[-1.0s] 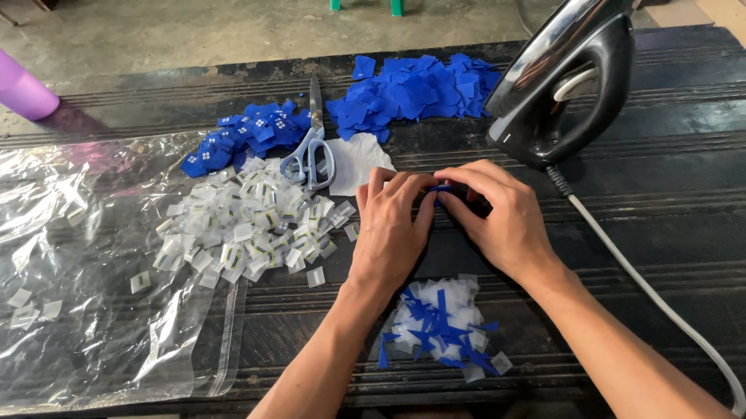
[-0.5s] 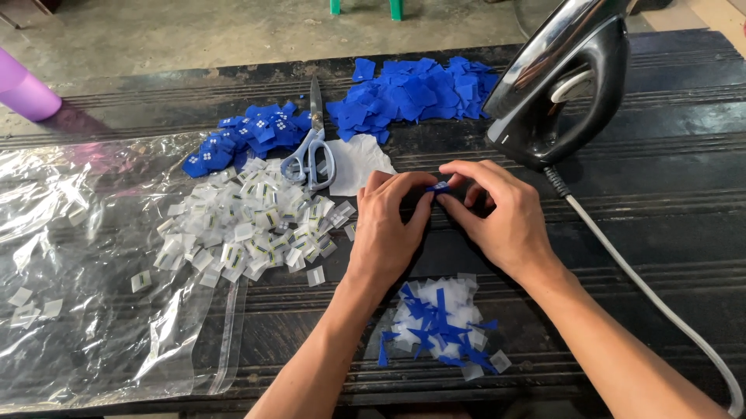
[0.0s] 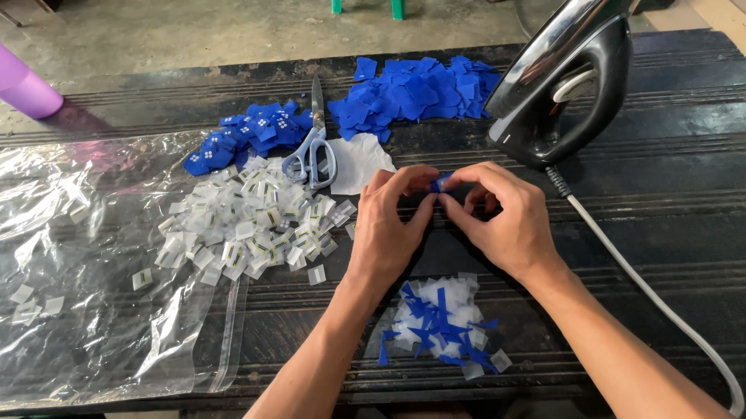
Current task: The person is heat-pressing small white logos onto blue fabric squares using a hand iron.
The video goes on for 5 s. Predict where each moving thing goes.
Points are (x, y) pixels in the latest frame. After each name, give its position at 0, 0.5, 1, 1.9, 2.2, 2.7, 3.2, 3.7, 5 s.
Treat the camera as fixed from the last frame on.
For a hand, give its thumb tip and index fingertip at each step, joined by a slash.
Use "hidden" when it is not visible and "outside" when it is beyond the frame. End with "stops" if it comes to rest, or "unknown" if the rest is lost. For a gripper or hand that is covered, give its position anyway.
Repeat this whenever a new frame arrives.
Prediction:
blue fabric square with white logo: (439, 184) (439, 185) (439, 184) (441, 191) (434, 186) (432, 188) (432, 186) (430, 188) (273, 141)
clear logo backing film: hidden hidden hidden (442, 184) (455, 184) (446, 300) hidden hidden hidden
left hand: (433, 199)/(435, 171) (432, 195)/(428, 163) (431, 195)/(428, 161) (429, 195)/(426, 161) (421, 190)/(419, 163) (418, 188)/(426, 175) (422, 187)/(428, 172) (425, 186)/(424, 171) (400, 182)/(401, 172)
right hand: (436, 197)/(447, 184) (439, 194)/(445, 185) (437, 193)/(445, 186) (448, 186)/(449, 178) (459, 179)/(465, 175) (450, 300)/(442, 300) (436, 192)/(447, 180) (439, 191)/(442, 166) (439, 192)/(432, 183)

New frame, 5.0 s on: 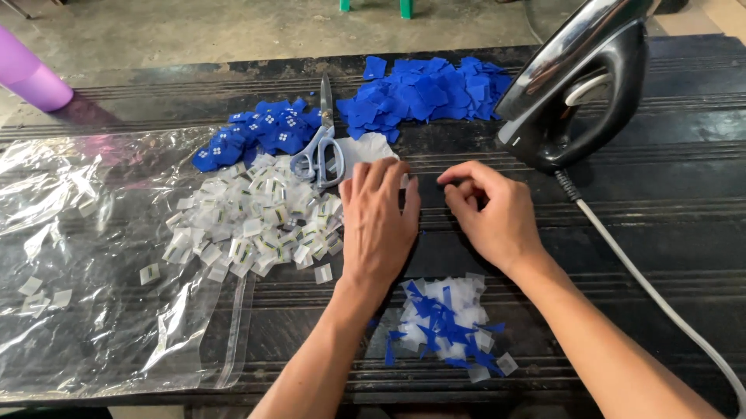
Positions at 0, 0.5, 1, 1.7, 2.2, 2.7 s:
plain blue fabric square: hidden (421, 108) (427, 126) (437, 180) (437, 185) (437, 187)
left hand: (411, 182)/(411, 172) (403, 189)/(405, 179) (404, 190)/(405, 180) (400, 198)/(408, 186) (390, 194)/(404, 178) (348, 210)/(345, 199)
right hand: (448, 192)/(442, 184) (418, 147)/(421, 128) (420, 173)/(425, 151) (460, 196)/(444, 178) (442, 203)/(440, 180) (448, 196)/(443, 175)

